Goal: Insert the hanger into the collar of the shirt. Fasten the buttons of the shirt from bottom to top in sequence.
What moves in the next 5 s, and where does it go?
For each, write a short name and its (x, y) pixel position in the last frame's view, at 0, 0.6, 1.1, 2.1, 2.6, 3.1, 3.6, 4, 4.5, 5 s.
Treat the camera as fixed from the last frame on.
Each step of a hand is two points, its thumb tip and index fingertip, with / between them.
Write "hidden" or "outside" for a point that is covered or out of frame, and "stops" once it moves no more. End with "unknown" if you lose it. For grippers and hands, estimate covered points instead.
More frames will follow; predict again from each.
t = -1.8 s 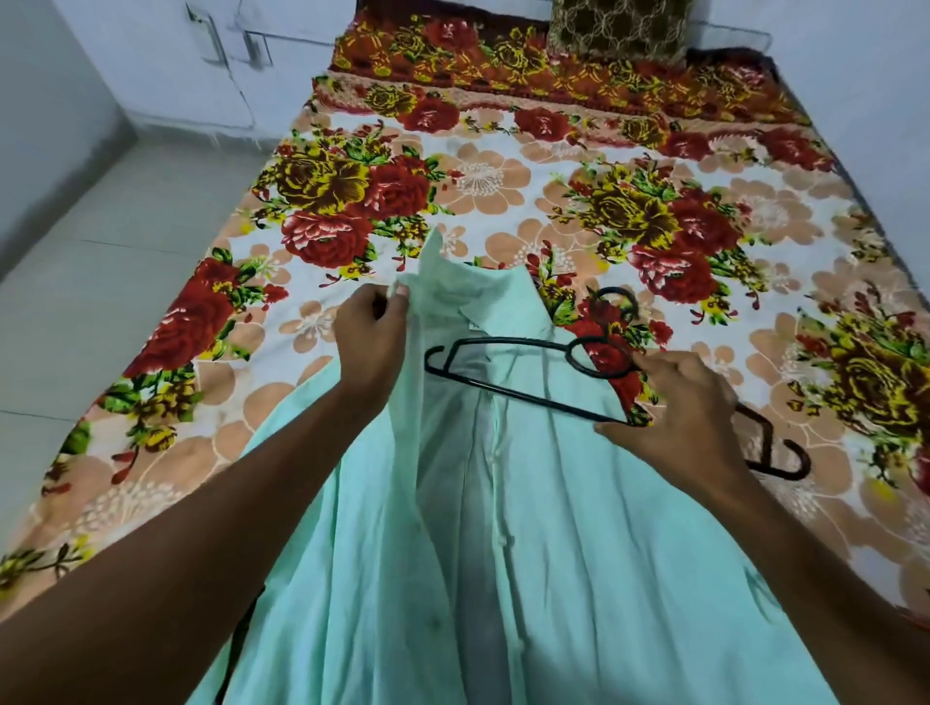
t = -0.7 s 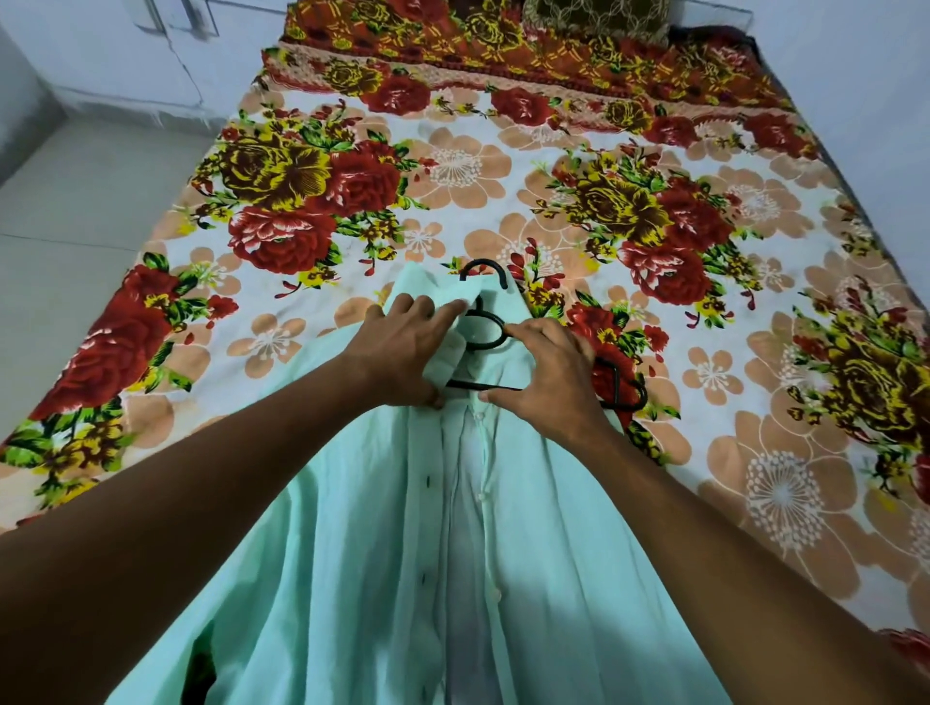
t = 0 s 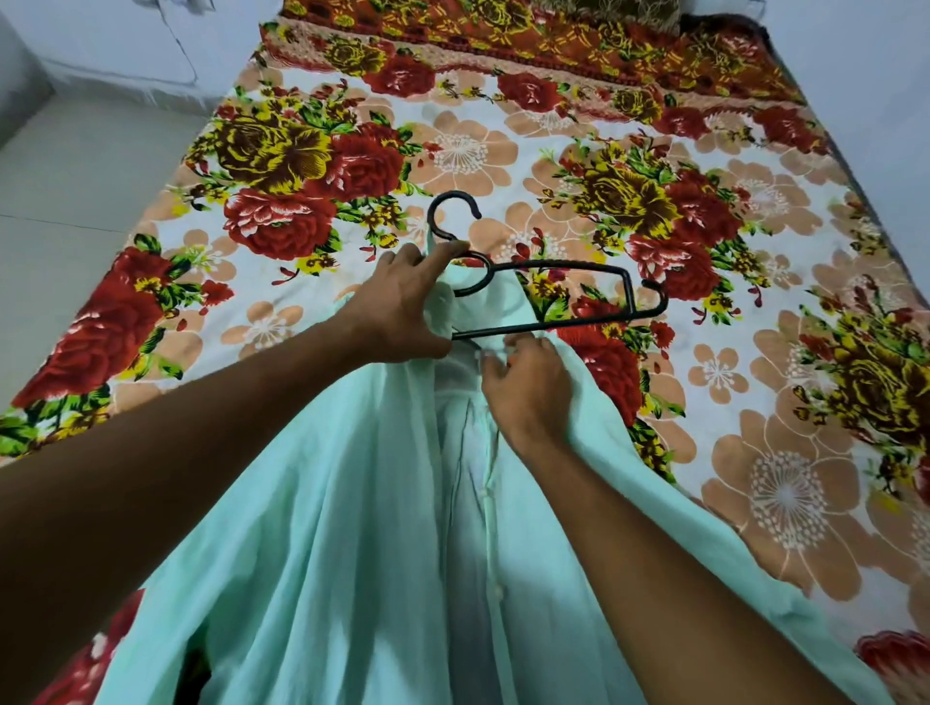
black plastic hanger: (468, 291) (472, 299) (458, 309) (454, 306) (450, 413) stops
mint green button-up shirt: (465, 574) (472, 588) (482, 598) (489, 590) (471, 536) (470, 645) outside outside outside outside
left hand: (448, 345)/(462, 242) (450, 352)/(463, 247) (425, 359)/(454, 262) (424, 362)/(427, 284) (474, 518)/(440, 496) outside outside outside outside outside
right hand: (487, 352)/(507, 351) (500, 355)/(498, 359) (589, 343)/(582, 341) (520, 276)/(521, 295) (501, 505)/(496, 494) outside outside outside outside outside

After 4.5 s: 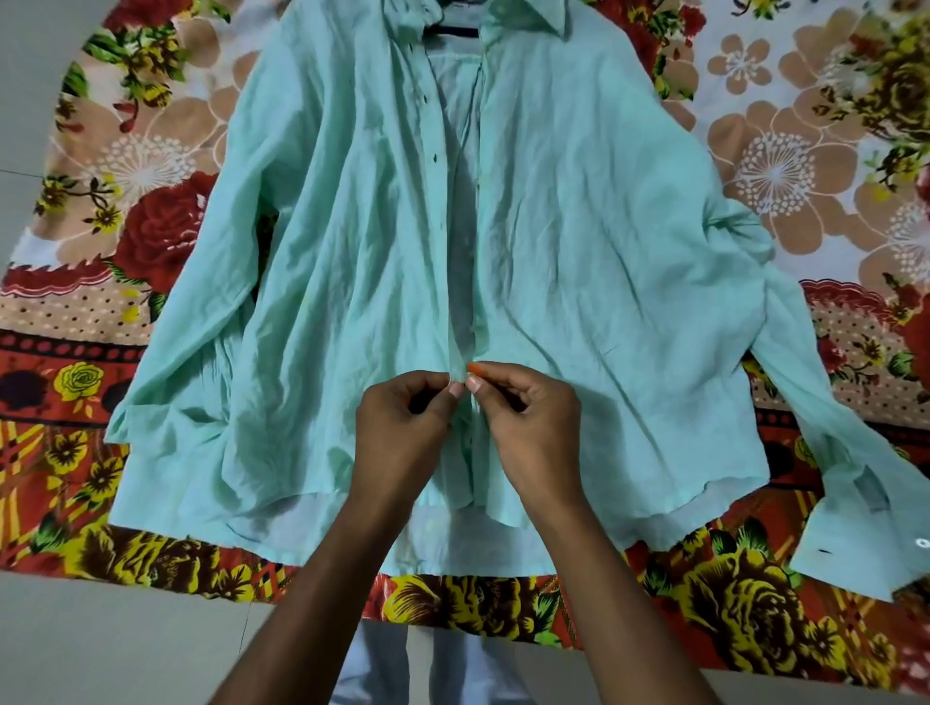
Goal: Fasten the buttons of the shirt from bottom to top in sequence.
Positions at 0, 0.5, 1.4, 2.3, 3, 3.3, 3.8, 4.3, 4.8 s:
left hand: (455, 383)/(462, 389) (455, 397)/(457, 393) (450, 375)/(461, 382) (442, 369)/(458, 379) (456, 382)/(455, 375) (457, 385)/(463, 386) (465, 308)/(454, 315) (446, 307)/(445, 309) (447, 307)/(453, 303)
right hand: (475, 381)/(476, 365) (477, 392)/(468, 382) (473, 375)/(476, 358) (470, 373)/(469, 360) (467, 378)/(482, 357) (480, 373)/(494, 359) (485, 331)/(476, 320) (475, 299)/(472, 301) (472, 298)/(466, 298)

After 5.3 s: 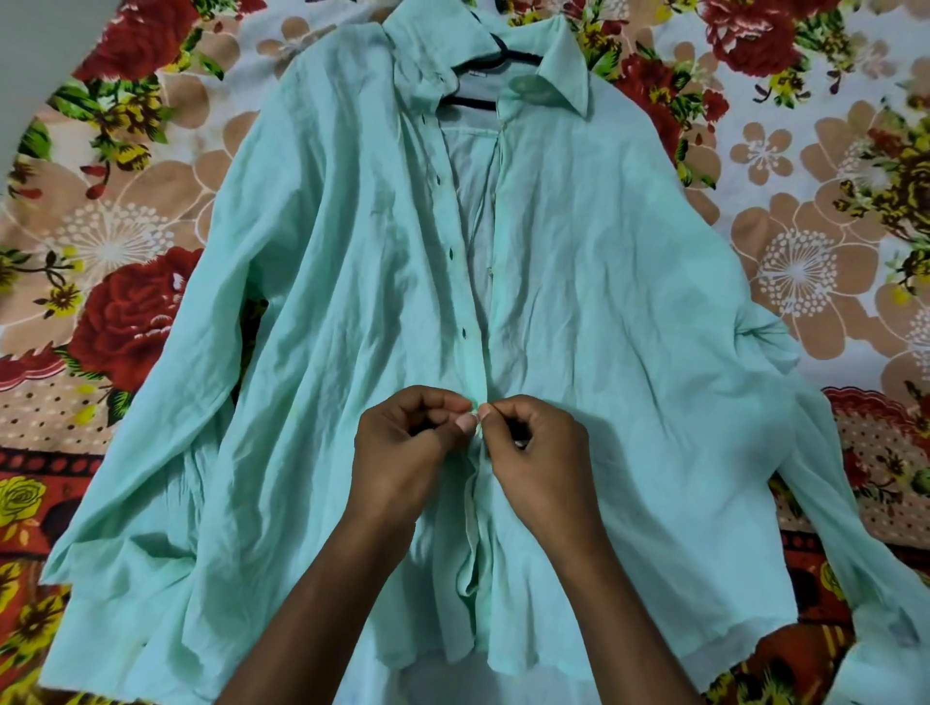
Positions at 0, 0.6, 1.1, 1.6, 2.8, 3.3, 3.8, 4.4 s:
mint green button-up shirt: (477, 363) (479, 364) (466, 357) (465, 359) (465, 369) (472, 368) (468, 345) (473, 336)
left hand: (467, 424)/(464, 412) (477, 345)/(468, 339) (445, 325)/(447, 331) (445, 330)/(454, 343) (464, 338)/(467, 345) (477, 253)/(455, 254) (455, 240)/(462, 244) (467, 242)/(465, 227)
right hand: (490, 408)/(481, 421) (499, 353)/(491, 345) (474, 333)/(484, 332) (475, 344)/(477, 336) (487, 332)/(481, 330) (494, 277)/(489, 275) (478, 241)/(471, 232) (488, 238)/(484, 233)

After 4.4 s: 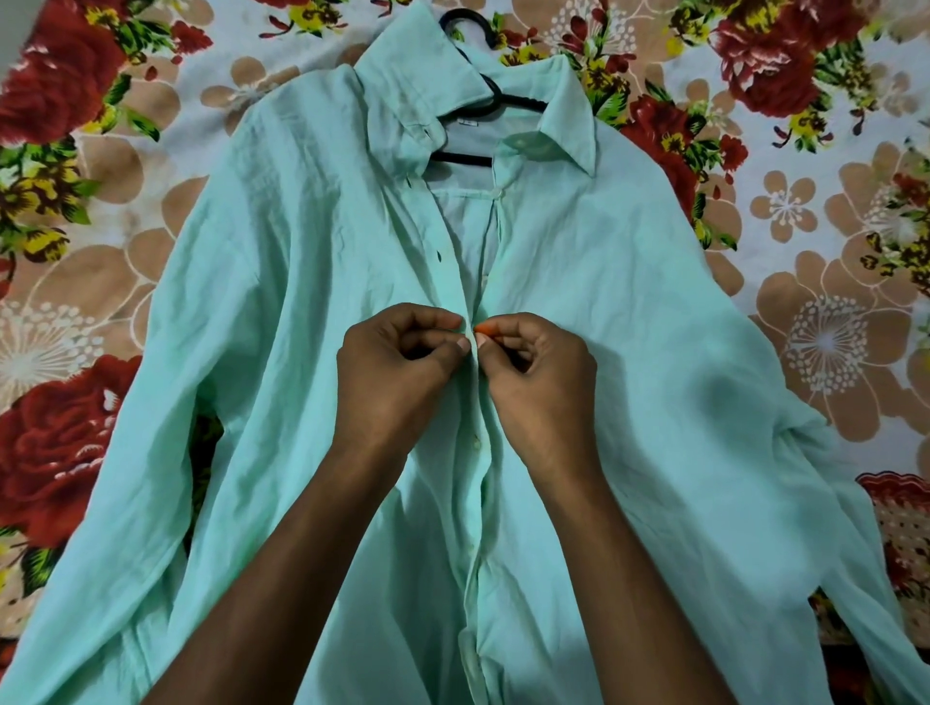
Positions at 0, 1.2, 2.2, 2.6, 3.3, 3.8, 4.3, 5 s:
mint green button-up shirt: (472, 458) (472, 451) (475, 439) (481, 445) stops
left hand: (461, 343)/(458, 326) (433, 247)/(435, 265) (465, 260)/(463, 265) (463, 259)/(463, 272) (444, 175)/(420, 191) (437, 164)/(440, 179) (446, 190)/(471, 181) (469, 180)/(464, 193)
right hand: (486, 335)/(481, 328) (498, 252)/(493, 258) (479, 245)/(475, 242) (483, 252)/(477, 256) (489, 173)/(487, 175) (484, 162)/(482, 167) (477, 162)/(472, 166) (489, 157)/(482, 181)

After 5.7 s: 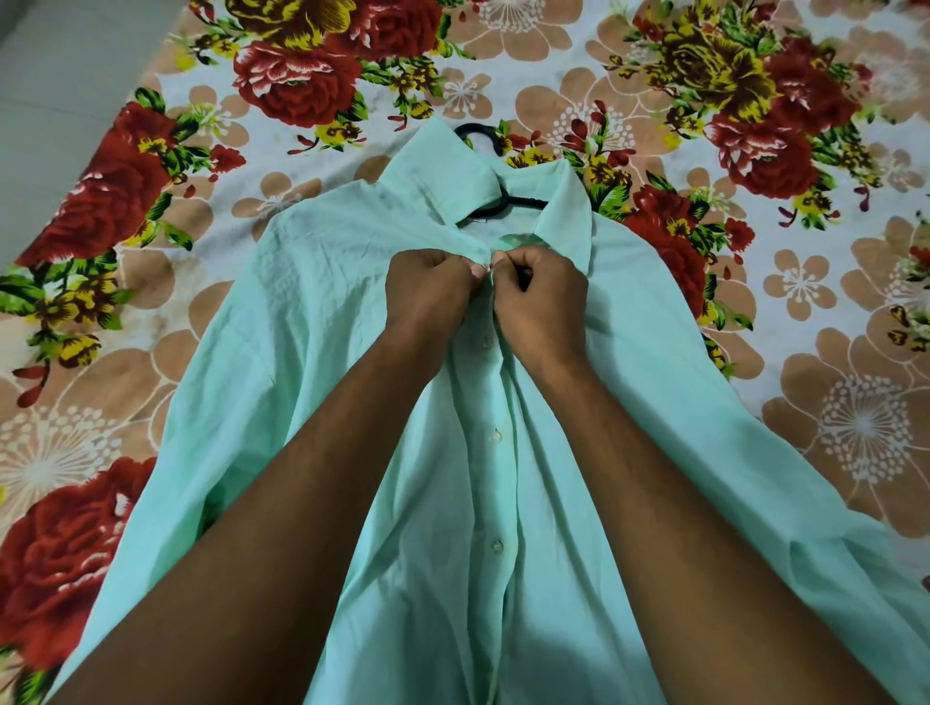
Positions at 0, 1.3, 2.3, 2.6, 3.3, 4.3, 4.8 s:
left hand: (471, 279)/(469, 296) (462, 209)/(454, 205) (476, 213)/(480, 217) (477, 225)/(480, 232) (491, 229)/(477, 237) (482, 229)/(477, 228) (493, 231)/(483, 246)
right hand: (503, 254)/(497, 279) (509, 206)/(524, 209) (500, 214)/(505, 215) (500, 223)/(501, 221) (497, 212)/(489, 228) (510, 208)/(498, 240) (503, 213)/(494, 232)

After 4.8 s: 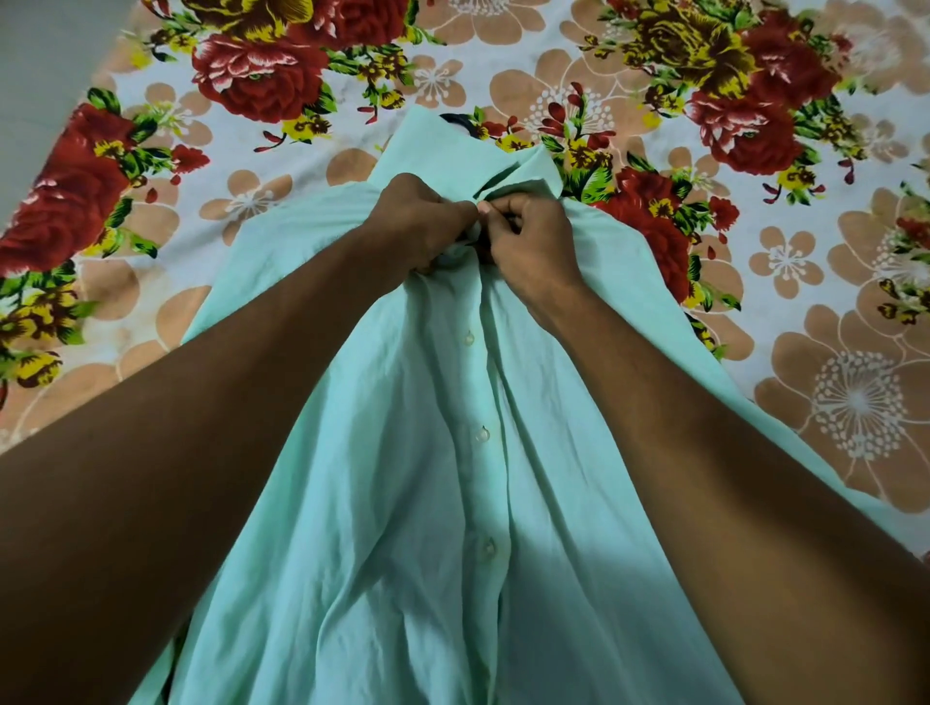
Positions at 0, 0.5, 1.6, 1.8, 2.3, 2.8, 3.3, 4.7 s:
mint green button-up shirt: (488, 541) (492, 537) outside outside outside outside outside outside
left hand: (470, 226)/(461, 242) (473, 216)/(460, 228) outside outside outside outside outside outside
right hand: (480, 207)/(472, 227) (495, 219)/(520, 215) outside outside outside outside outside outside

